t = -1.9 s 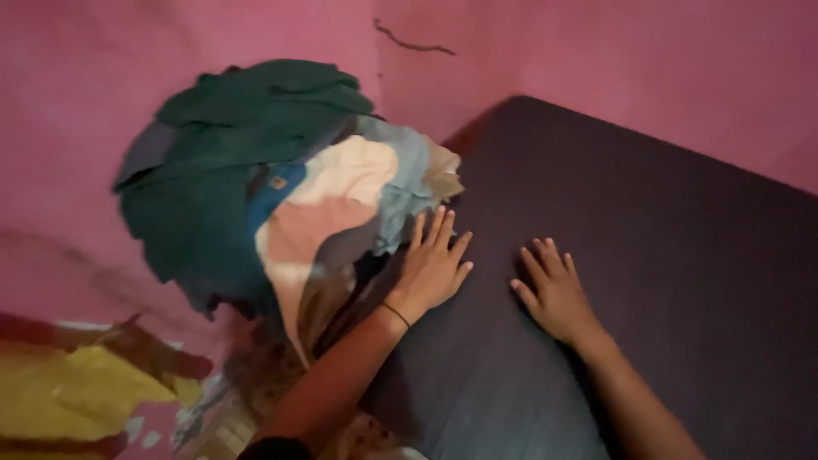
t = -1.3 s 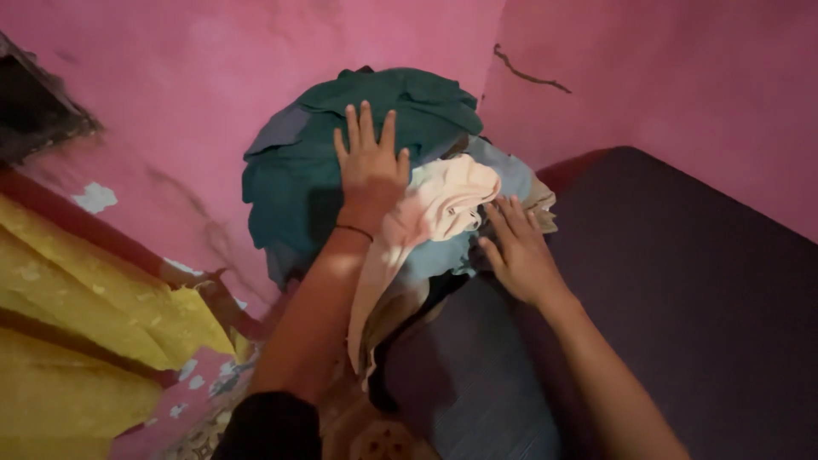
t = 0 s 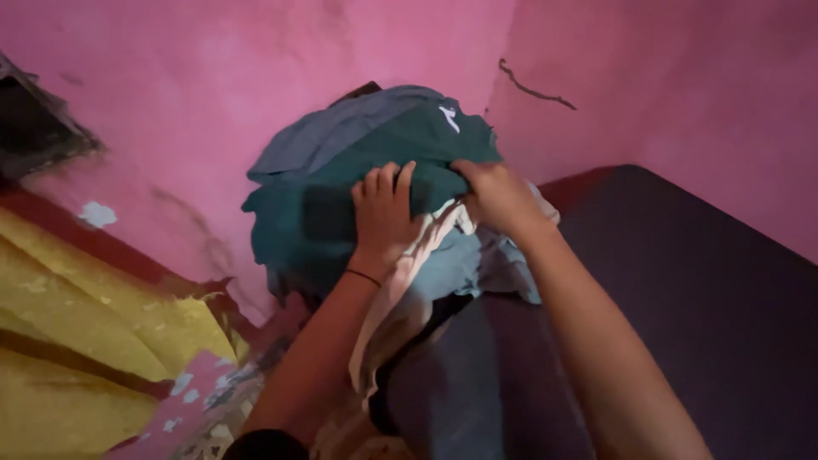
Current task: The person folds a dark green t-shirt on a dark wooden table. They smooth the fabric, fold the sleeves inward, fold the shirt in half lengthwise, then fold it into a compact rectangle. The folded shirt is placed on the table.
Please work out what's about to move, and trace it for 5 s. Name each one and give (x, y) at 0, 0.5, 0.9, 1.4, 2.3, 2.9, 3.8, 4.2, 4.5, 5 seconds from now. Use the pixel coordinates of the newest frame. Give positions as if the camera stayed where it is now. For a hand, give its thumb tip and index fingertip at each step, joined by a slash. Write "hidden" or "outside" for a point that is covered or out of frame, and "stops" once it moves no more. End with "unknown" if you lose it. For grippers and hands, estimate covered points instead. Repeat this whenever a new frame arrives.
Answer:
dark green t-shirt: (358, 192) (386, 238) (423, 281) (499, 314) (643, 414) (628, 424) outside outside outside (688, 448)
left hand: (419, 209)/(412, 161) (447, 249)/(459, 217) (445, 262)/(450, 230) (557, 329)/(577, 311) (606, 449)/(641, 411) outside/(629, 448) outside/(646, 434) (628, 413)/(624, 400) (619, 409)/(622, 396) (609, 332)/(610, 318)
right hand: (473, 201)/(455, 168) (463, 224)/(452, 172) (509, 247)/(499, 220) (626, 330)/(611, 311) outside outside (742, 441)/outside outside outside/(772, 447) (782, 457)/outside

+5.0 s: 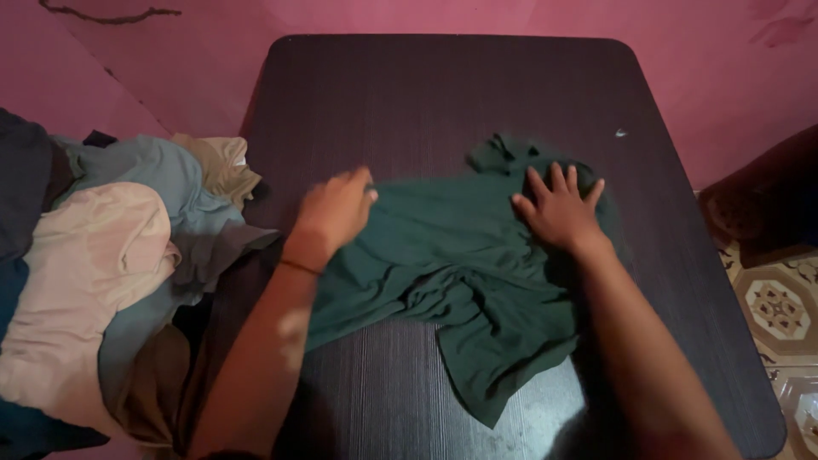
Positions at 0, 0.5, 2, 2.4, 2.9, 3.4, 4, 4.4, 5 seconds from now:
dark green t-shirt: (450, 256) (454, 249) (478, 284) (480, 295) (483, 294) (477, 296) stops
left hand: (371, 201)/(366, 188) (401, 227)/(384, 200) (386, 217)/(359, 194) (373, 202)/(346, 181) (358, 195)/(355, 182) (338, 206)/(338, 201) (321, 204)/(323, 199) (320, 205)/(311, 212) (338, 193)/(331, 180)
right hand: (515, 197)/(531, 174) (496, 213)/(519, 199) (519, 208)/(530, 185) (487, 213)/(487, 194) (462, 192)/(477, 180) (410, 194)/(413, 189) (413, 198)/(415, 190) (414, 195)/(420, 190) (437, 179)/(460, 180)

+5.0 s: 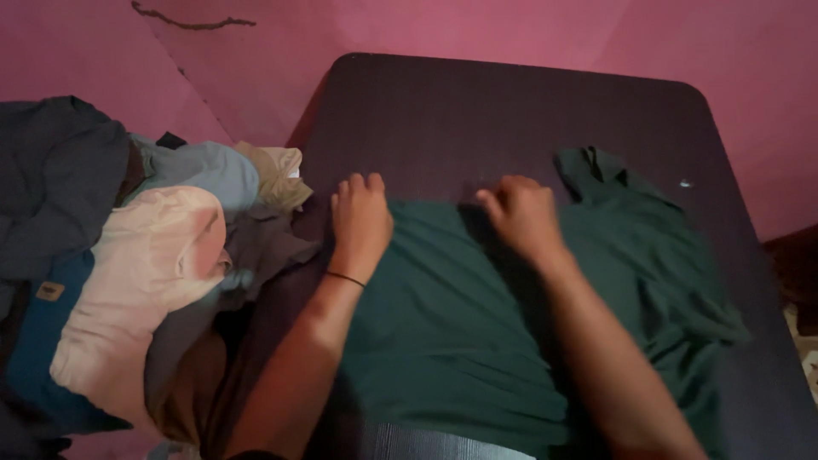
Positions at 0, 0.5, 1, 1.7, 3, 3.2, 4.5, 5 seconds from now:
dark green t-shirt: (505, 313) (504, 310) (497, 306) (506, 303) (503, 295) (497, 300) (488, 302) (508, 304)
left hand: (381, 202)/(375, 190) (405, 224)/(374, 199) (406, 218)/(377, 181) (464, 214)/(441, 175) (390, 267)/(379, 249) (388, 292)/(373, 267) (470, 316)/(459, 275) (471, 214)/(458, 191)
right hand: (478, 198)/(501, 201) (569, 225)/(580, 203) (565, 215)/(590, 182) (550, 222)/(563, 189) (445, 268)/(440, 239) (395, 279)/(384, 252) (498, 324)/(495, 286) (609, 270)/(646, 243)

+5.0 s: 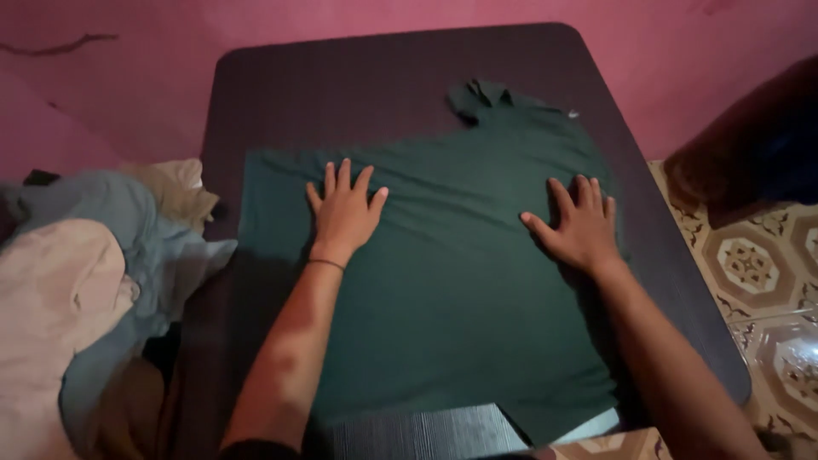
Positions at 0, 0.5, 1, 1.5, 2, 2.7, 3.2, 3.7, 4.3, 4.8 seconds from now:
dark green t-shirt: (441, 271) (439, 283) (442, 287) (422, 282) (414, 285) (416, 288) (416, 289) (432, 285) (435, 280) (434, 277)
left hand: (385, 191)/(368, 171) (358, 167)/(345, 159) (457, 172)/(444, 143) (476, 171)/(479, 145) (467, 167)/(470, 143) (471, 150)/(459, 150) (471, 168)/(464, 151) (339, 175)/(320, 161) (347, 174)/(320, 153) (346, 177)/(319, 156)
right hand: (523, 215)/(550, 183) (486, 154)/(495, 132) (493, 148)/(515, 117) (519, 109)/(536, 65) (532, 120)/(535, 105) (530, 180)/(528, 179) (509, 180)/(511, 149) (502, 182)/(504, 151) (505, 178)/(504, 147) (503, 175)/(502, 147)

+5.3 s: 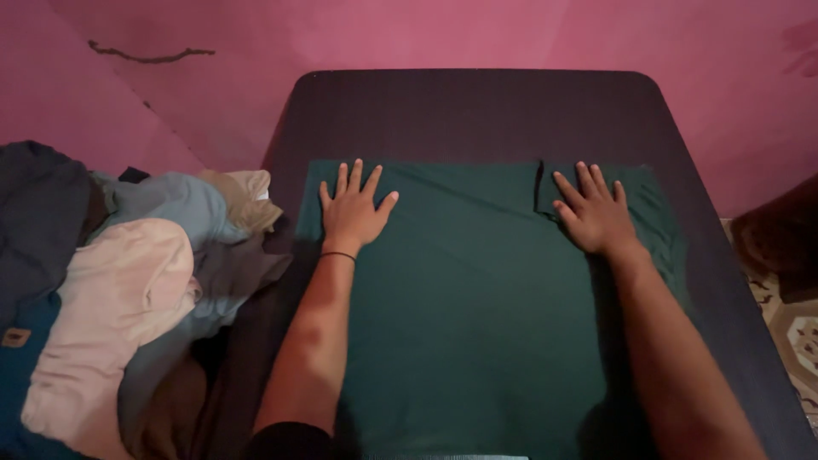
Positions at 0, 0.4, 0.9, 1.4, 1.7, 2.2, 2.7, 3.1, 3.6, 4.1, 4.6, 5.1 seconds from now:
dark green t-shirt: (486, 300) (484, 296) (471, 296) (472, 293) (475, 308) (479, 305) (480, 308) (479, 310) (482, 311) (482, 307) (483, 308) (479, 259)
left hand: (395, 195)/(377, 170) (388, 185)/(371, 167) (342, 169)/(342, 148) (332, 174)/(330, 169) (317, 199)/(321, 193) (312, 220)/(322, 216) (316, 233)/(317, 232) (380, 225)/(370, 201) (390, 237)/(371, 205) (385, 232)/(363, 203) (390, 245)/(361, 217) (390, 198)/(359, 175)
right hand: (556, 204)/(557, 176) (555, 204)/(558, 176) (591, 180)/(588, 151) (602, 184)/(617, 171) (605, 215)/(623, 204) (609, 237)/(608, 223) (621, 243)/(624, 235) (555, 227)/(558, 209) (547, 243)/(552, 211) (580, 228)/(600, 200) (541, 252)/(550, 223) (533, 204)/(541, 176)

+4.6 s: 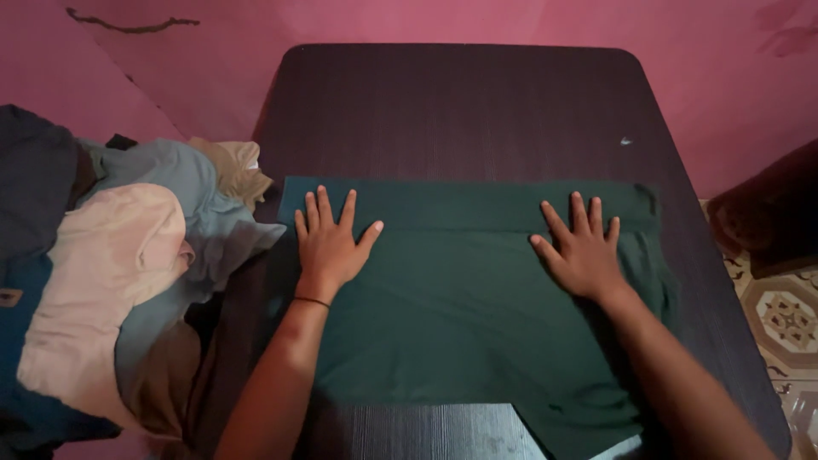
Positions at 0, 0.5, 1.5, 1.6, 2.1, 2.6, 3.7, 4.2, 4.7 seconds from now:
dark green t-shirt: (473, 291) (471, 242) (460, 220) (458, 218) (463, 215) (461, 220) (456, 220) (469, 223) (461, 216)
left hand: (381, 226)/(351, 195) (381, 176)/(349, 152) (419, 246)/(405, 205) (441, 254)/(437, 215) (543, 318)/(577, 308) (567, 321)/(572, 314) (561, 337)/(566, 329) (574, 356)/(577, 344) (580, 306)/(584, 291)
right hand: (534, 237)/(545, 207) (528, 187)/(538, 158) (548, 270)/(548, 232) (558, 278)/(560, 240) (654, 347)/(621, 308) (618, 380)/(626, 340) (669, 322)/(686, 320) (664, 354)/(676, 336) (677, 308)/(670, 299)

